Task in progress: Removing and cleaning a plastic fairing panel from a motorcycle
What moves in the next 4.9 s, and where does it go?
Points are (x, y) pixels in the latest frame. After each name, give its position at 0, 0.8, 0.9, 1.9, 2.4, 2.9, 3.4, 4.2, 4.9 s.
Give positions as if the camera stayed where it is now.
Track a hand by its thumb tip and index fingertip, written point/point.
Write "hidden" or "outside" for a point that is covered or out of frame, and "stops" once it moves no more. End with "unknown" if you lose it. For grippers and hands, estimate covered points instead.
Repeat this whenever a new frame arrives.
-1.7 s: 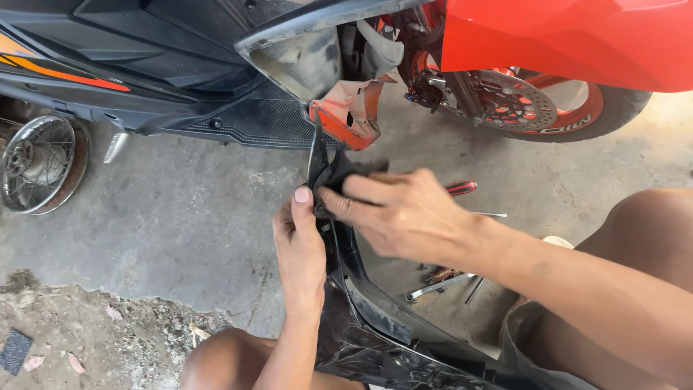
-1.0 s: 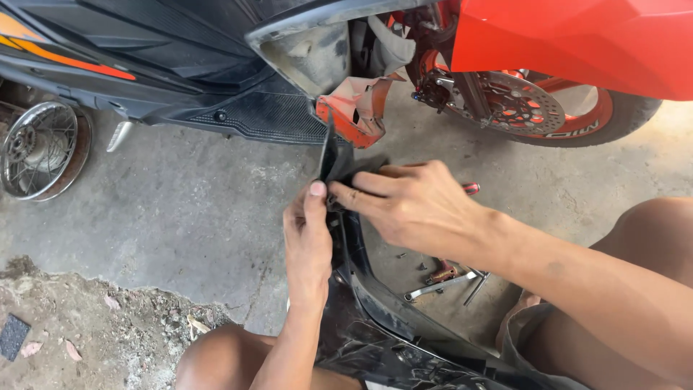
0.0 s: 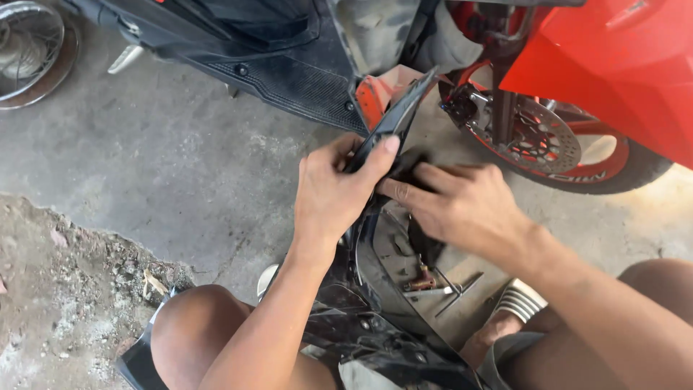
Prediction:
black plastic fairing panel: (352, 298) (362, 244) (342, 249) (339, 256) (342, 249) (350, 251) (342, 250) (342, 242) (336, 229)
black cleaning cloth: (417, 222) (411, 203) (392, 201) (379, 231) (384, 207) (382, 190) (370, 216) (376, 217) (385, 239)
left hand: (392, 146)/(373, 173) (368, 135)/(336, 153) (358, 127)/(329, 170) (358, 134)/(331, 175) (353, 131)/(341, 161) (349, 137)/(344, 166) (335, 129)/(334, 172) (337, 120)/(332, 153) (314, 109)/(317, 147)
right hand: (404, 199)/(382, 189) (401, 183)/(392, 171) (390, 208)/(373, 181) (386, 245)/(367, 232) (392, 238)/(370, 219) (380, 225)/(369, 209) (371, 239)/(361, 232) (381, 238)/(373, 237) (389, 227)/(380, 230)

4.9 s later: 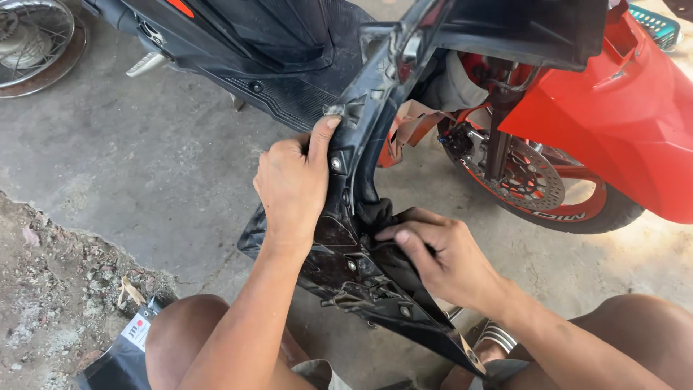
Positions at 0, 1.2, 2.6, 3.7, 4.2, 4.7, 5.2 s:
black plastic fairing panel: (341, 236) (352, 260) (357, 252) (365, 260) (366, 241) (376, 258) (385, 270)
black cleaning cloth: (390, 249) (397, 217) (398, 221) (398, 225) (407, 229) (410, 222) (415, 214)
left hand: (334, 116)/(326, 153) (389, 172)/(357, 128) (385, 165)/(349, 139) (388, 174)/(362, 152) (367, 163)/(339, 141) (388, 172)/(364, 153) (408, 192)/(376, 153)
right hand: (396, 237)/(385, 241) (385, 219)/(409, 249) (396, 228)/(408, 236) (394, 237)/(405, 234) (401, 249)/(410, 237) (401, 237)/(413, 228) (397, 227)/(415, 227)

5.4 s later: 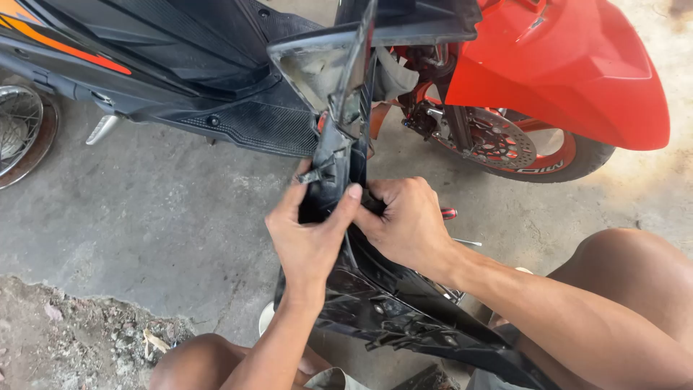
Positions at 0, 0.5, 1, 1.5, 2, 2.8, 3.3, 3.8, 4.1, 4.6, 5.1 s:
black plastic fairing panel: (352, 276) (345, 267) (341, 234) (314, 231) (306, 233) (270, 215) (274, 233) (278, 239) (275, 246) (290, 245) (319, 269)
black cleaning cloth: (371, 203) (369, 213) (379, 203) (361, 214) (353, 203) (364, 227) (359, 222) (361, 221) (364, 230) (364, 224) (358, 205)
left hand: (362, 191)/(318, 160) (352, 176)/(314, 153) (343, 185)/(285, 112) (296, 186)/(240, 126) (301, 177)/(249, 120) (256, 157)/(194, 103) (264, 175)/(199, 123) (264, 179)/(195, 129) (270, 178)/(208, 122) (290, 179)/(231, 124) (319, 200)/(266, 141)
right hand: (353, 189)/(380, 220) (357, 225)/(362, 218) (368, 217)/(384, 223) (353, 229)/(369, 228) (351, 222)/(355, 204) (360, 239)/(369, 239) (353, 238)/(362, 239) (349, 232)/(364, 237) (356, 240)/(369, 242) (352, 235)/(362, 234) (342, 222)/(354, 215)

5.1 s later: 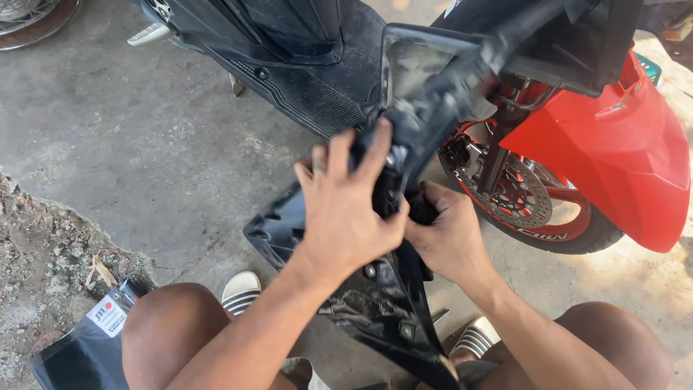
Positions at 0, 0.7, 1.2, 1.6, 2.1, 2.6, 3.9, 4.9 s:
black plastic fairing panel: (374, 255) (349, 223) (348, 155) (337, 140) (346, 136) (291, 172) (307, 240) (355, 260)
black cleaning cloth: (420, 209) (408, 240) (411, 222) (427, 200) (425, 199) (389, 206) (400, 236) (397, 253)
left hand: (393, 190)/(378, 114) (367, 150)/(338, 81) (393, 150)/(315, 88) (416, 234)/(398, 222) (373, 191)/(276, 144) (391, 266)/(376, 250) (373, 174)/(351, 174) (405, 219)/(389, 204)
right hand: (398, 219)/(411, 217) (396, 254)/(403, 253) (398, 229)/(406, 229) (410, 211)/(421, 221) (405, 204)/(419, 219) (381, 219)/(391, 223) (398, 252)/(403, 241) (399, 262)/(403, 260)

